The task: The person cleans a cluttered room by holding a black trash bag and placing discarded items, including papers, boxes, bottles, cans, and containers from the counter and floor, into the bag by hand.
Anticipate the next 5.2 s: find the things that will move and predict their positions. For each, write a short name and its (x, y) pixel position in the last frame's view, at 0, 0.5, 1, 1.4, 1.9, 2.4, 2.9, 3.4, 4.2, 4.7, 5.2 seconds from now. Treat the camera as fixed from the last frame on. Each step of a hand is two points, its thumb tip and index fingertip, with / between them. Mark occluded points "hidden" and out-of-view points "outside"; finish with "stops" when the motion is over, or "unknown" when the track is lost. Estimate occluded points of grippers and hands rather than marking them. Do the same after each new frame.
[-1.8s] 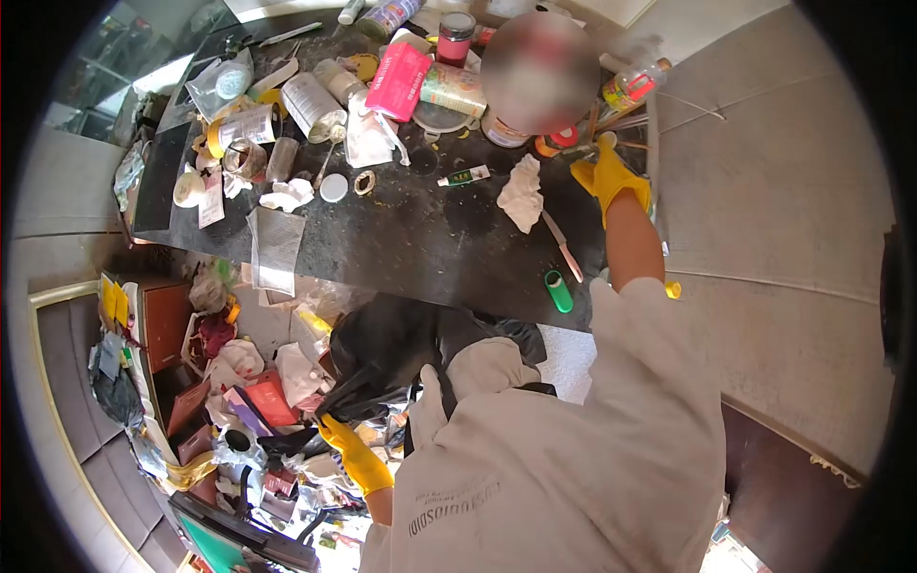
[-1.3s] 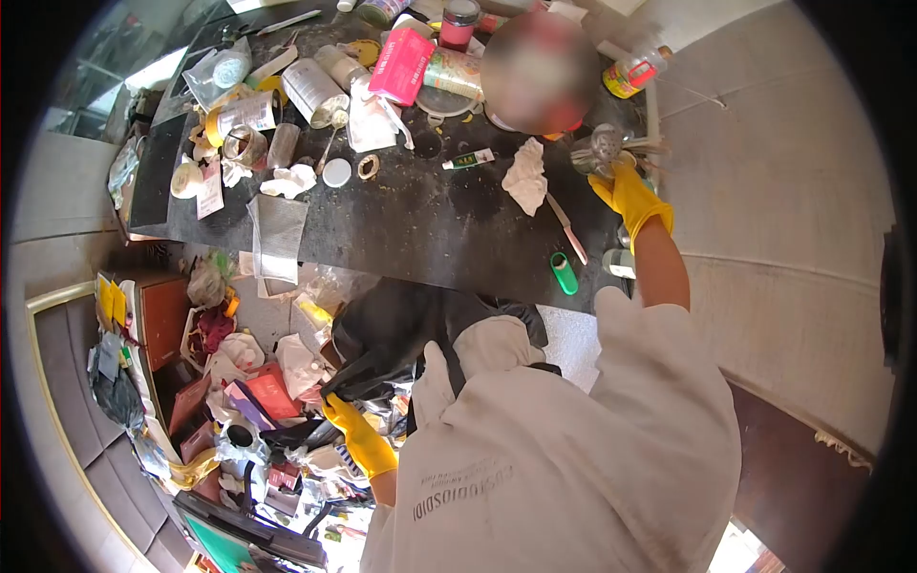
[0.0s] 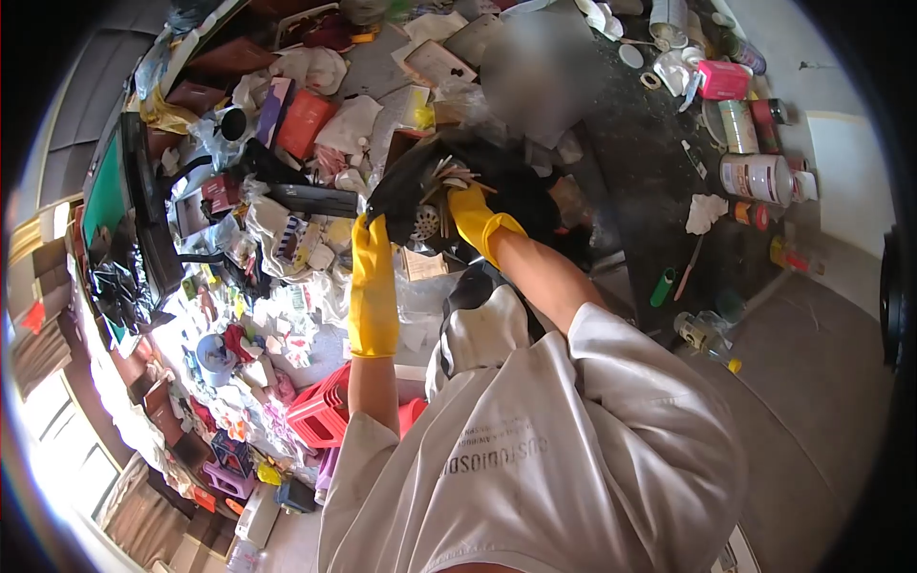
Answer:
black trash bag: (458, 172) (451, 180) (485, 183) (492, 177) (490, 166) (498, 163) (486, 168) (458, 176) (503, 183) stops
crumpled white tissue: (705, 213) (705, 213) (705, 213) (707, 210) (740, 263) (686, 277) (616, 213) (473, 191) hidden hidden hidden
pink-handled knife: (689, 268) (689, 268) (689, 268) (689, 268) (689, 268) (694, 260) (606, 183) hidden hidden hidden hidden
flat green plastic case: (663, 286) (663, 286) (663, 286) (663, 286) (663, 286) (663, 286) (663, 286) (663, 286) (663, 286) (667, 271) (676, 235)
left hand: (377, 213)/(377, 211) (371, 216)/(376, 215) (373, 202)/(355, 188) (365, 202)/(353, 185) (380, 190)/(364, 177) (394, 172)/(378, 151) (390, 186)/(375, 163) (385, 197)/(376, 184) (409, 197)/(403, 177) (410, 201)/(404, 184) (411, 207)/(405, 185)
right hand: (438, 203)/(439, 193) (417, 173)/(412, 178) (622, 224)/(613, 210) (701, 220)/(712, 213) (750, 255)/(746, 258) (687, 276)/(697, 277) (638, 227)/(636, 211) (482, 196)/(474, 184) (661, 341)/(666, 347) (666, 268)/(672, 271) (703, 230)/(669, 210)

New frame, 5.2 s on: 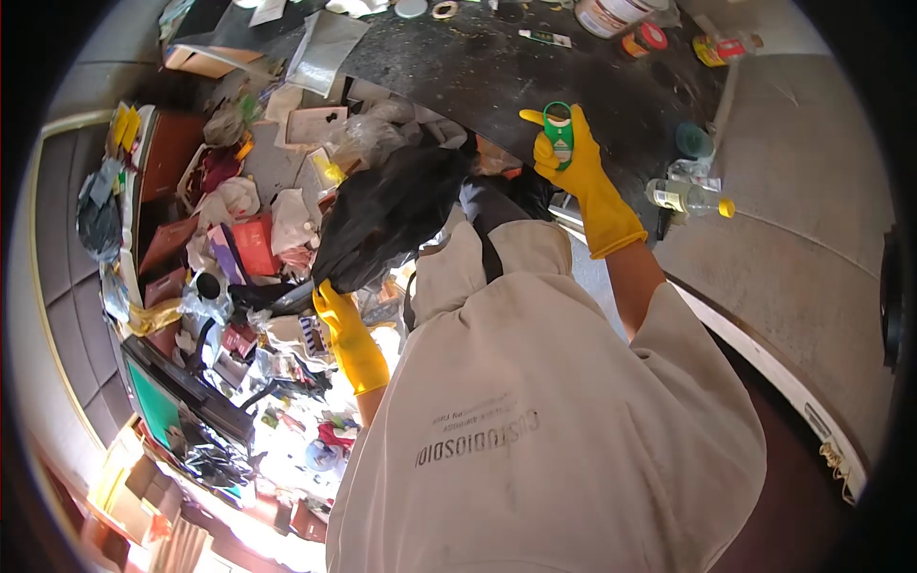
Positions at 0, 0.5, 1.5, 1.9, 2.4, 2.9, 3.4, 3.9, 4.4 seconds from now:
black trash bag: (390, 212) (377, 221) (367, 235) (363, 240) (361, 249) (351, 257) (372, 218) (363, 206) (356, 186)
flat green plastic case: (559, 133) (458, 145) (420, 164) (413, 179) (404, 198) (423, 227) hidden hidden hidden
left hand: (339, 282)/(320, 273) (337, 290)/(322, 286) (331, 296)/(338, 288) (332, 298)/(333, 289) (340, 304)/(341, 295) (337, 299)/(339, 290) (354, 310)/(338, 296) (310, 285)/(293, 287) (328, 274)/(309, 279)
right hand: (573, 110)/(528, 119) (455, 117)/(445, 165) (388, 145)/(422, 183) (384, 161)/(404, 196) (380, 187)/(374, 219) (426, 239)/(417, 235) (348, 242)/(361, 249) (504, 70)/(505, 49) (394, 7)/outside

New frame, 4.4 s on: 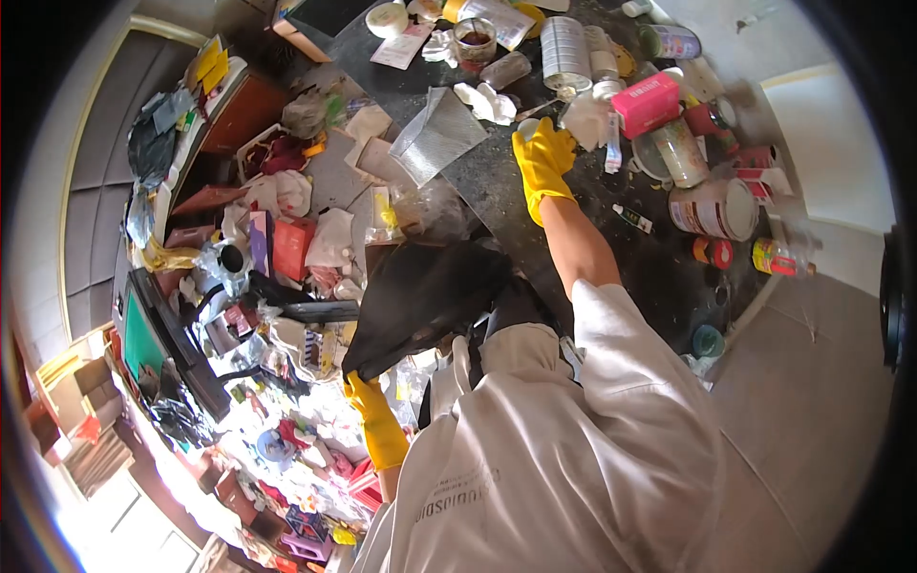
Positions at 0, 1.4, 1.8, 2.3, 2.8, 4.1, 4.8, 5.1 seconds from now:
black trash bag: (418, 298) (394, 345) (380, 366) (372, 375) (363, 395) (415, 337) hidden hidden
round white and green tin: (529, 129) (431, 329) (416, 351) (412, 366) (386, 387) hidden hidden hidden
small tape ring: (559, 153) (559, 153) (559, 153) (559, 153) (559, 153) (550, 215) hidden hidden
small green and white tube: (633, 218) (633, 218) (633, 218) (633, 218) (633, 218) (633, 218) (622, 215) (635, 167)
left hand: (370, 366)/(352, 362) (367, 371)/(372, 361) (366, 388)/(372, 376) (361, 396)/(368, 385) (354, 414)/(358, 401) (363, 392)/(350, 380) unknown
right hand: (520, 137)/(546, 126) (421, 345)/(410, 333) (409, 379)/(397, 370) (403, 384)/(401, 389) (367, 391)/(351, 426) (539, 228)/(559, 218) (625, 220)/(637, 207) (630, 169)/(633, 178)

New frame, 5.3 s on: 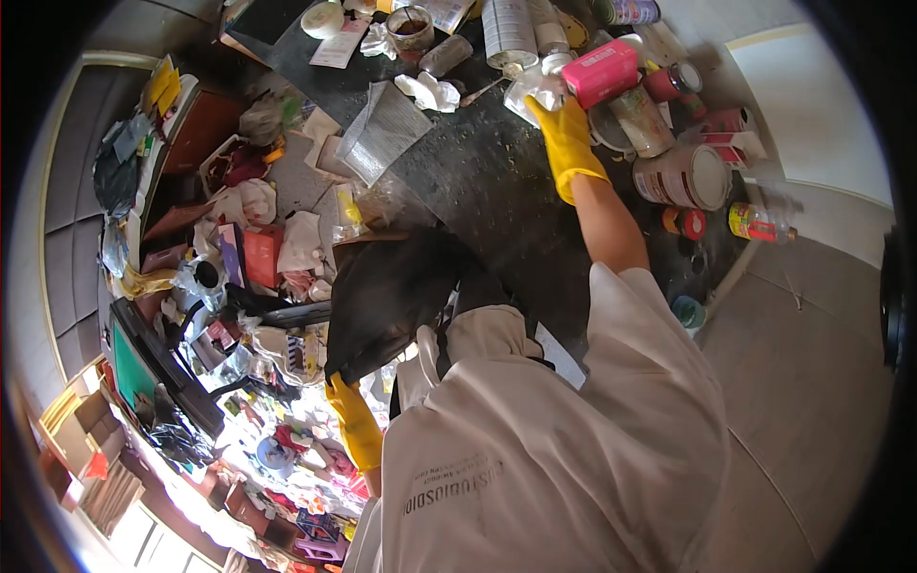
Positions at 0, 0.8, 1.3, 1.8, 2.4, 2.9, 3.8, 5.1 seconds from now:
black trash bag: hidden (385, 304) (361, 352) (363, 356) (357, 323) (333, 299) (311, 375) (342, 380)
crumpled white wrapper: (532, 95) (563, 157) (388, 364) hidden hidden hidden hidden hidden
clear plastic pouch: (383, 132) (383, 132) (383, 132) (383, 132) (374, 134) (372, 139) (334, 316) hidden
right hand: (533, 101)/(562, 98) (562, 183)/(556, 181) (386, 382)/(393, 376) (356, 379)/(343, 373) (367, 163)/(370, 114) (362, 150)/(361, 141) (319, 356)/(326, 343) (394, 346)/(403, 373)

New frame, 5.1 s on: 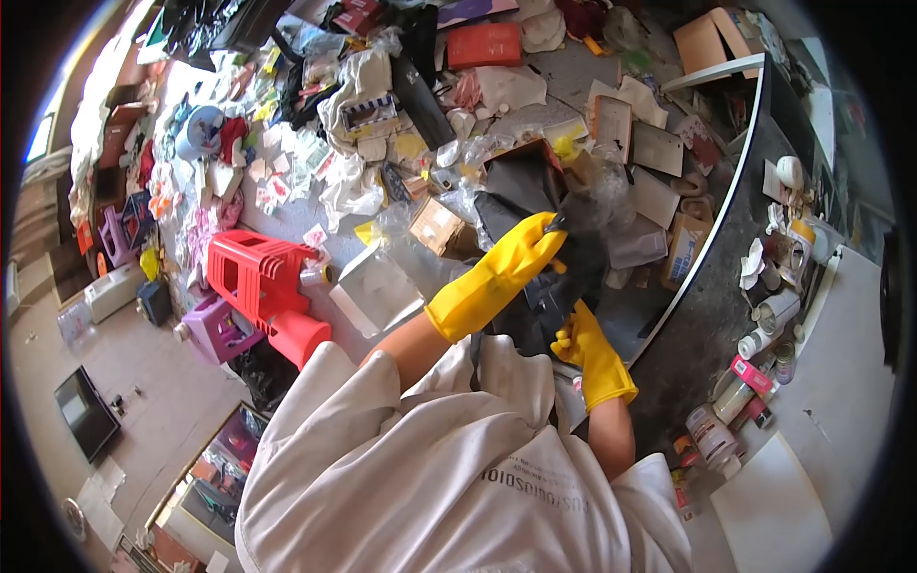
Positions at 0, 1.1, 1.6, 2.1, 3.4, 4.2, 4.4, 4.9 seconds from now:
black trash bag: (537, 258) (595, 250) (668, 189) (826, 119) (716, 27) (709, 32) (713, 35) (721, 45)
left hand: (565, 233)/(569, 234) (536, 225)/(552, 201) (611, 77)/(623, 36) unknown
right hand: (580, 301)/(548, 318) (638, 241)/(638, 234) (785, 127)/(787, 120) unknown

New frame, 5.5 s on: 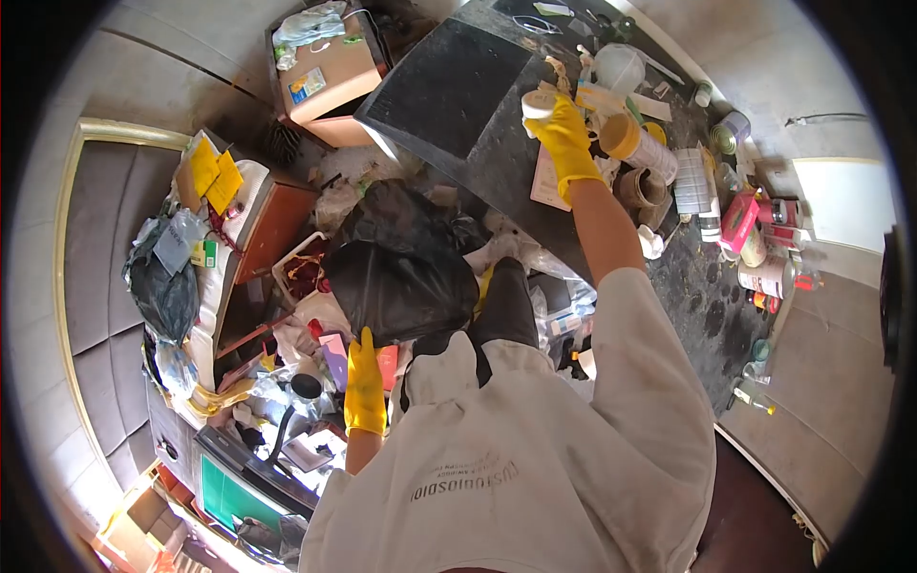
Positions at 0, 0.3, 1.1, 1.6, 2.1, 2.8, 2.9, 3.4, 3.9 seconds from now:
black trash bag: (401, 265) (398, 264) (376, 276) (403, 253) (387, 276) (363, 302) (356, 309) (364, 303) (378, 285)
small white jar: (540, 106) (477, 154) hidden hidden hidden hidden hidden hidden hidden
slim yellow tube: (555, 100) (555, 100) (555, 100) (554, 88) (482, 101) (375, 194) (371, 196) (373, 194) (384, 204)
left hand: (374, 353)/(369, 331) (381, 351)/(377, 324) (362, 364)/(356, 340) (383, 349)/(374, 322) (376, 361)/(366, 332) (367, 375)/(356, 351) (366, 383)/(354, 355) (368, 376)/(356, 350) (376, 361)/(366, 339)
right hand: (529, 118)/(546, 94) (469, 175)/(482, 142) (453, 176)/(455, 167) (559, 95)/(568, 100) (490, 121)/(484, 124) (365, 205)/(360, 203) (359, 212)/(354, 210) (373, 204)/(360, 215) (376, 197)/(357, 206)

